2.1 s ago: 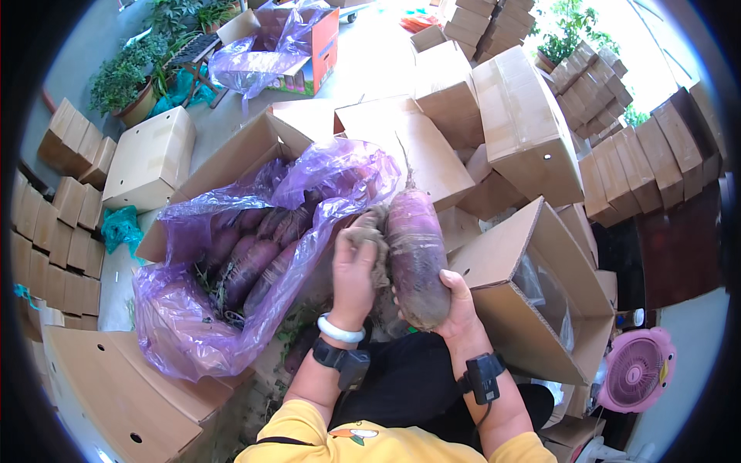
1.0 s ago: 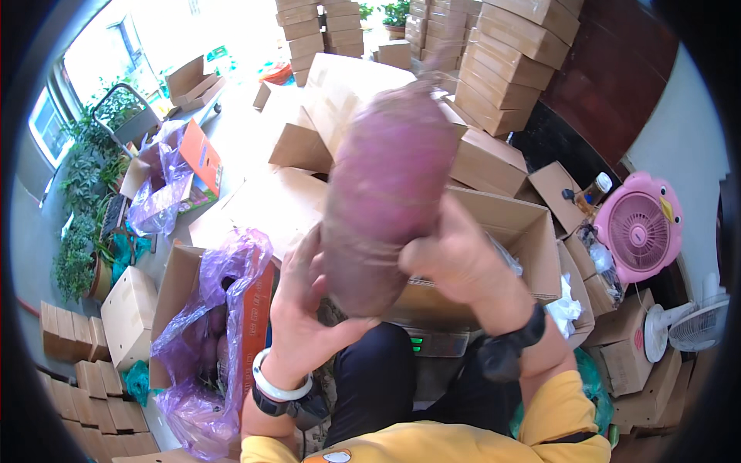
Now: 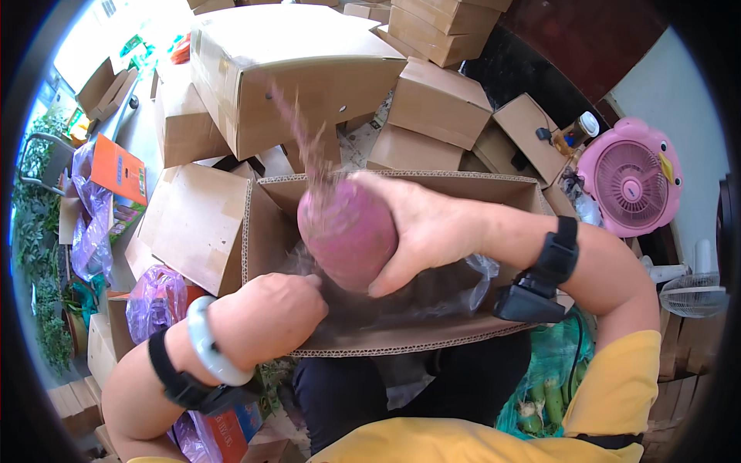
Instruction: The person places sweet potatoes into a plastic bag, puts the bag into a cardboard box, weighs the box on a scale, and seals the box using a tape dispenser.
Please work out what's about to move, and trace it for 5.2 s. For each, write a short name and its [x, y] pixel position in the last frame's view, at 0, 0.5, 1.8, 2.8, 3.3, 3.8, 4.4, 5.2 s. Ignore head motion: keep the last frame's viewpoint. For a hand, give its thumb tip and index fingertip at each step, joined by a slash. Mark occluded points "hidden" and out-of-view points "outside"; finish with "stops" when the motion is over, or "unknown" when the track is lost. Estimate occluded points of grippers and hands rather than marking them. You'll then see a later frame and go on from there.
large purple sweet potato: [347, 231] [383, 285] hidden hidden hidden hidden hidden hidden
large purple sweet potato: hidden hidden hidden hidden [200, 339] [205, 340] [164, 421] [144, 345]
clear plastic bag: [399, 289] [355, 276] hidden hidden hidden hidden [353, 296] [353, 296]
left hand: [302, 320]/[305, 318] [299, 338]/[297, 334] [261, 429]/[250, 424] [172, 412]/[169, 410] [204, 354]/[201, 350] [207, 351]/[203, 345] [137, 408]/[140, 409] [80, 300]/[85, 285]
right hand: [376, 291]/[337, 207] [415, 305]/[387, 288] [328, 387]/[283, 364] [238, 419]/[223, 415] [239, 428]/[234, 421] [236, 429]/[232, 421] [223, 421]/[217, 411] [175, 384]/[162, 324]

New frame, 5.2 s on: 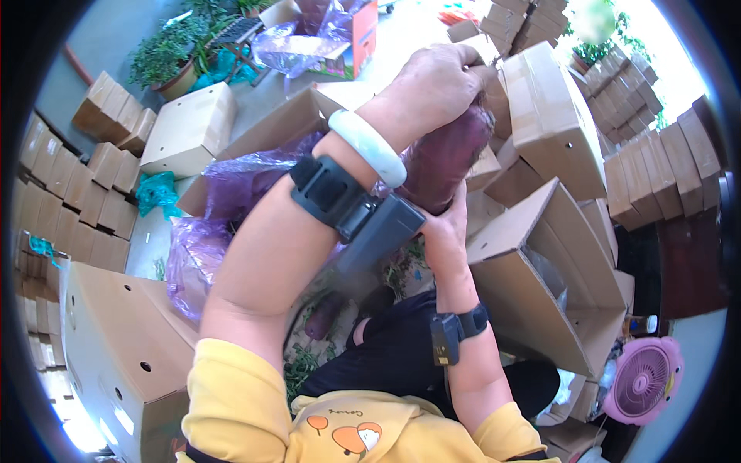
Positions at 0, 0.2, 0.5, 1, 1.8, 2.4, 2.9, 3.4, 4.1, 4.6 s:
large purple sweet potato: [446, 156] [479, 160] [477, 183] [465, 191] [463, 185] [429, 192] [443, 217] [444, 211] [428, 244] [423, 250]
left hand: [493, 89]/[489, 88] [441, 180]/[448, 159] [420, 243]/[410, 207] [417, 247]/[412, 245] [376, 271]/[372, 256] [421, 206]/[417, 184] [409, 215]/[428, 214] [392, 248]/[393, 233] [374, 221]/[391, 214] [400, 206]/[404, 203]
right hand: [401, 199]/[436, 162] [434, 191]/[456, 173] [442, 190]/[473, 180] [470, 190]/[462, 177] [447, 192]/[458, 180] [418, 228]/[449, 192] [460, 219]/[435, 217] [442, 223]/[444, 206] [420, 253]/[438, 235] [420, 260]/[436, 241]

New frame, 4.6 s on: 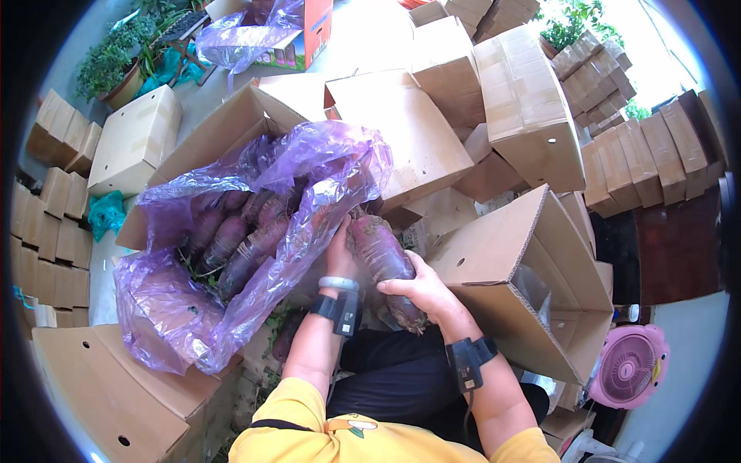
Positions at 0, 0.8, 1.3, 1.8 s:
large purple sweet potato: [386, 266] [377, 249] [382, 251] [386, 255]
right hand: [383, 282]/[399, 252] [373, 289]/[404, 237] stops

